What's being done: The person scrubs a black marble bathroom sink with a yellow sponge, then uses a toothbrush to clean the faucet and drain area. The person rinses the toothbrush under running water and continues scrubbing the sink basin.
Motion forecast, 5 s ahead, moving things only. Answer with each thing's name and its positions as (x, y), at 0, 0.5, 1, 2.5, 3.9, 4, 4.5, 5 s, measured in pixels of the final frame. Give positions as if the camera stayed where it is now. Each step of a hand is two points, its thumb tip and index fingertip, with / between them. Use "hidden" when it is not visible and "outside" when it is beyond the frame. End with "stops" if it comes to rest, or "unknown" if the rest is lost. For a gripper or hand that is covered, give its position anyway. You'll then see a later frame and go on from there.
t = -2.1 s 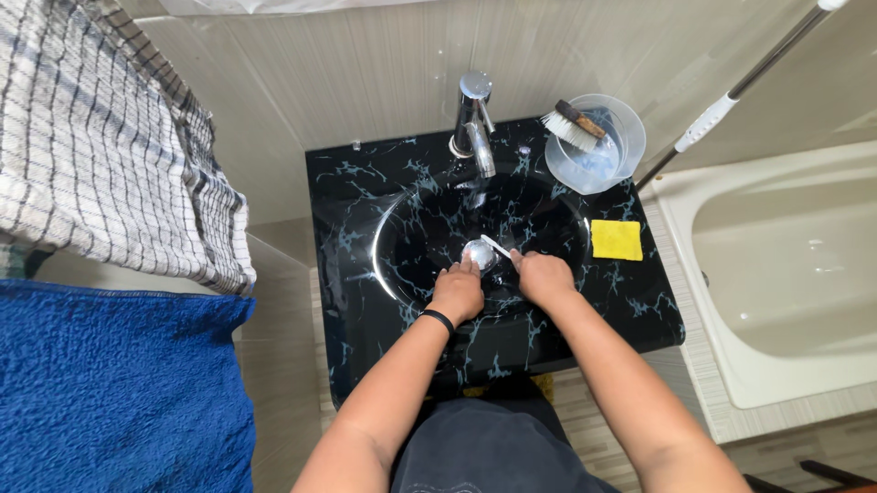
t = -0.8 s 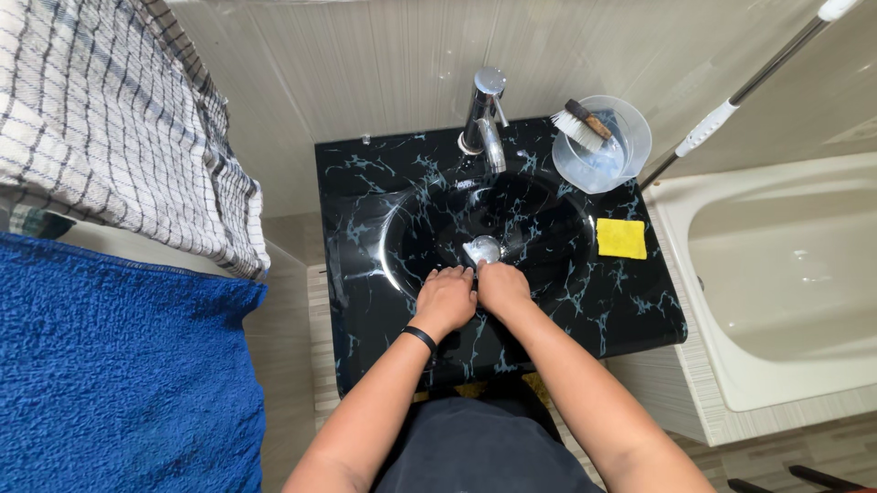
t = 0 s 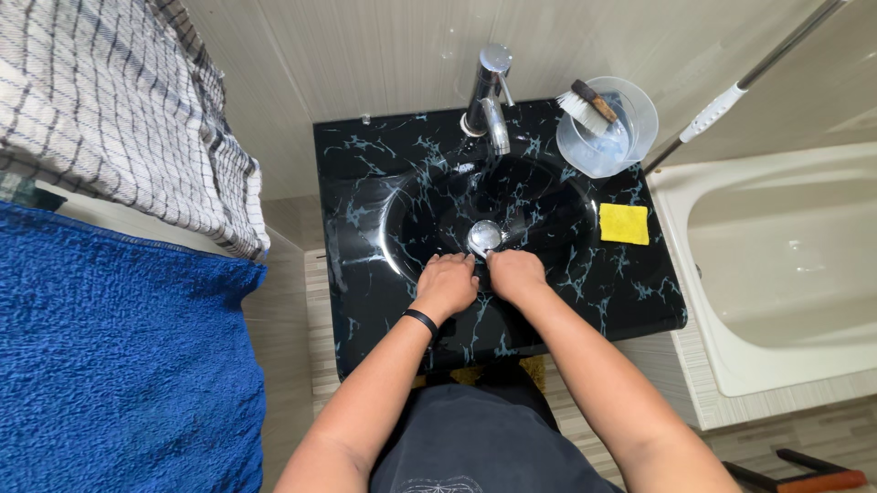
white and blue toothbrush: (482, 255) (524, 243) (520, 241) (512, 232) (470, 283) (467, 282) (468, 245) (417, 198)
left hand: (474, 280)/(469, 259) (474, 278)/(470, 255) (477, 280)/(471, 255) (486, 273)/(478, 251) (448, 278)/(450, 275) (442, 280)/(448, 275) (442, 281)/(437, 247) (438, 280)/(426, 249)
right hand: (494, 264)/(498, 268) (547, 252)/(544, 253) (535, 253)/(525, 246) (525, 243)/(523, 244) (486, 287)/(484, 294) (486, 287)/(483, 292) (484, 261)/(483, 266) (428, 222)/(421, 213)

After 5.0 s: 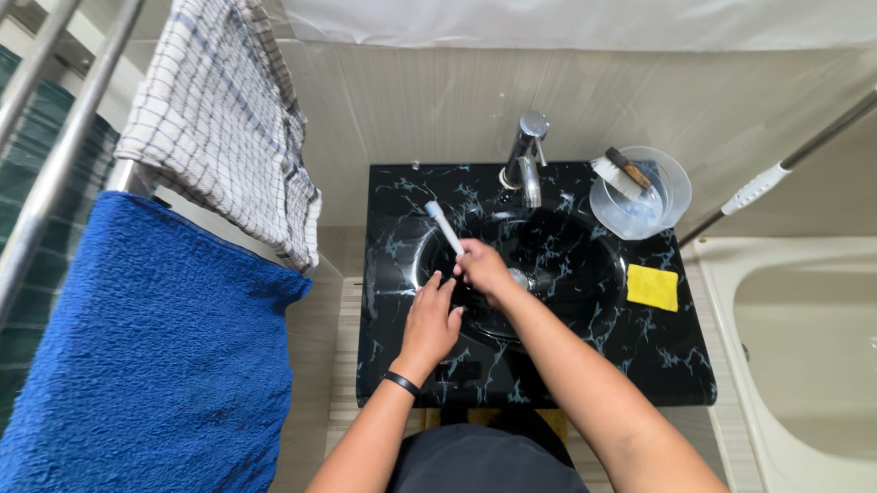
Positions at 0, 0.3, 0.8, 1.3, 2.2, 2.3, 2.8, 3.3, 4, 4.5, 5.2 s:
white and blue toothbrush: (448, 233) (412, 260) stops
yellow sponge: (652, 286) (652, 286) (652, 286) (646, 281) (539, 292) (543, 285) (480, 290) (496, 222) (478, 182) (463, 176) (448, 160)
left hand: (459, 310)/(451, 280) (422, 293)/(415, 263) (415, 291)/(408, 256) (433, 289)/(421, 257) (488, 324)/(484, 300) (487, 322)/(482, 300) (475, 308)/(476, 288) (443, 276)/(433, 246) (435, 258)/(429, 229) (433, 254)/(428, 222) (428, 264)/(424, 232)
right hand: (456, 256)/(450, 247) (428, 290)/(426, 288) (460, 296)/(453, 282) (631, 294)/(636, 277) (525, 317)/(527, 302) (527, 315)/(530, 294) (475, 318)/(470, 310) (479, 265)/(486, 220) (473, 232)/(472, 183) (471, 226)/(457, 175) (462, 218)/(442, 166)

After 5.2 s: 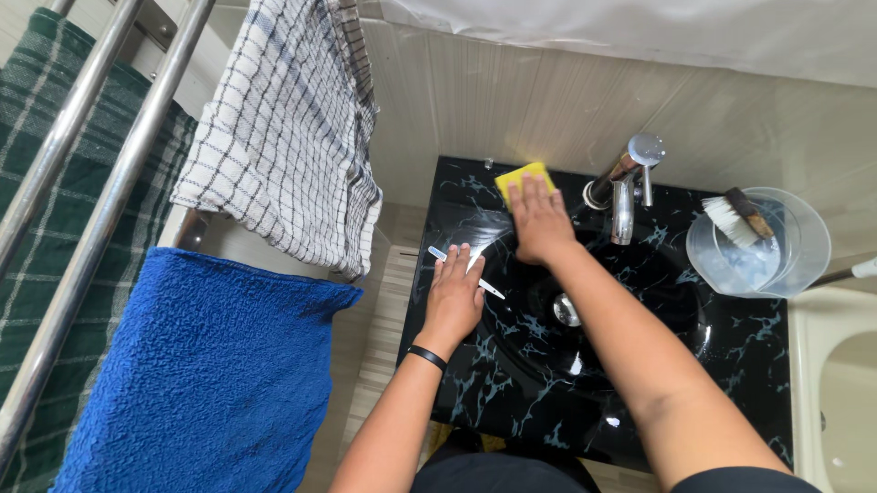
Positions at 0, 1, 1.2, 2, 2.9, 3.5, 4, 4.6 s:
yellow sponge: (525, 186) (496, 185) (469, 198) (462, 211) (486, 246) (506, 279) (491, 349) (469, 299)
left hand: (480, 290)/(482, 256) (477, 295)/(474, 262) (479, 295)/(473, 264) (479, 306)/(474, 271) (470, 313)/(468, 278) (474, 289)/(473, 258) (489, 262)/(491, 230) (467, 311)/(472, 288)
right hand: (524, 245)/(512, 184) (502, 233)/(480, 182) (486, 242)/(458, 197) (462, 245)/(449, 211) (491, 293)/(476, 243) (505, 327)/(496, 279) (491, 398)/(481, 347) (453, 362)/(454, 321)

